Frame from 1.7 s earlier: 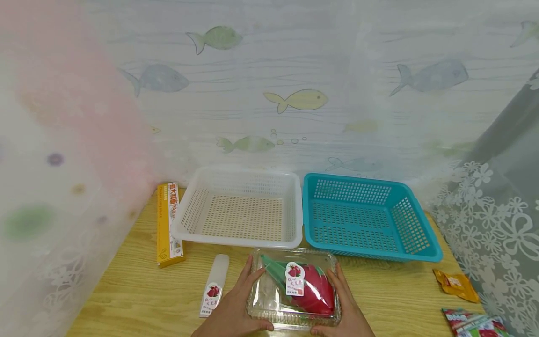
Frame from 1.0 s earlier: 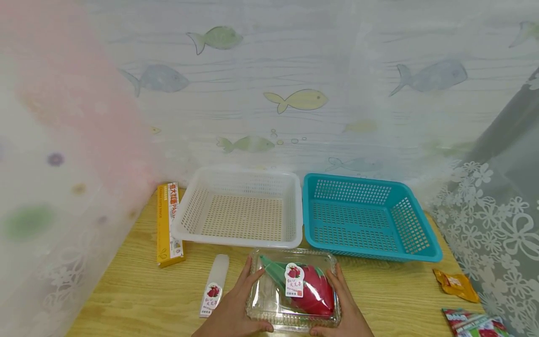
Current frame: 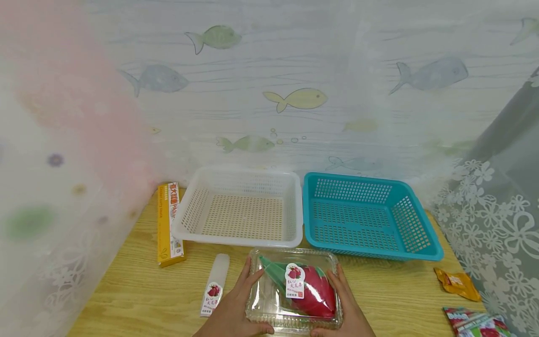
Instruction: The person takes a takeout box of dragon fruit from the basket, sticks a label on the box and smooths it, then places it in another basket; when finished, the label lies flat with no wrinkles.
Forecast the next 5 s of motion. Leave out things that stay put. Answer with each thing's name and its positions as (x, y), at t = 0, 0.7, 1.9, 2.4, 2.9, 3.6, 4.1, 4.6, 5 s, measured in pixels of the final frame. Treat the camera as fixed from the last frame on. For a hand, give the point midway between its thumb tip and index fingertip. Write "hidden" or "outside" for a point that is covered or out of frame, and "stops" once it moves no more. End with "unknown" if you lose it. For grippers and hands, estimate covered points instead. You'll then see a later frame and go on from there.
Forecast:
clear plastic takeout box of dragon fruit with label: (294, 291) (294, 293) (297, 294) (298, 293) (302, 288) (312, 277) (318, 271) (324, 266) (326, 260)
left hand: (268, 296) (267, 298) (266, 300) (268, 299) (271, 294) (282, 283) (288, 276) (294, 270) (295, 265)
right hand: (315, 297) (316, 300) (324, 303) (326, 301) (326, 297) (335, 287) (341, 278) (348, 273) (349, 266)

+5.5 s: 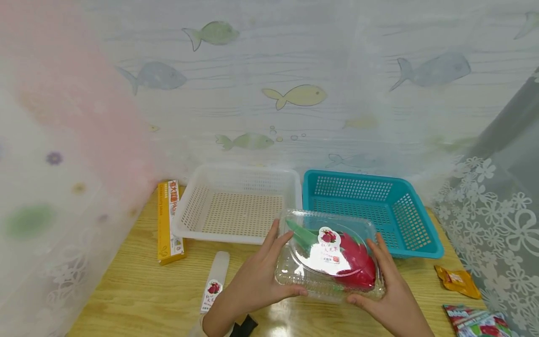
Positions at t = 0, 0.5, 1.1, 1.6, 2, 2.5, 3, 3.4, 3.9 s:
clear plastic takeout box of dragon fruit with label: (329, 256) (332, 251) (334, 248) (336, 243) (338, 240) (341, 235) (344, 231) (346, 228) (348, 224)
left hand: (298, 259) (302, 256) (304, 251) (305, 247) (308, 244) (312, 238) (315, 233) (317, 230) (320, 226)
right hand: (353, 260) (355, 257) (358, 252) (358, 247) (361, 245) (364, 240) (367, 235) (369, 232) (371, 228)

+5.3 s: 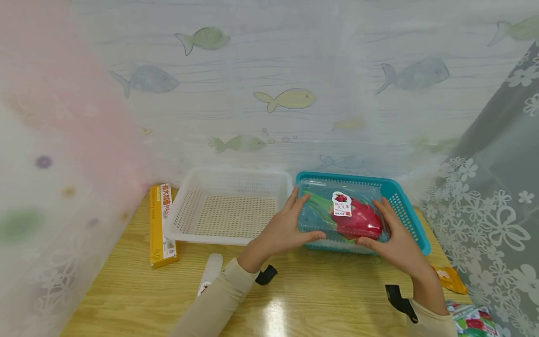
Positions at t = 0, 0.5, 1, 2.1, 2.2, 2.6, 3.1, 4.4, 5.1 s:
clear plastic takeout box of dragon fruit with label: (342, 214) (343, 210) (345, 208) (346, 205) stops
left hand: (315, 213) (317, 209) (319, 206) (321, 202) stops
right hand: (363, 217) (364, 213) (365, 211) (365, 207) (364, 206) (365, 205) stops

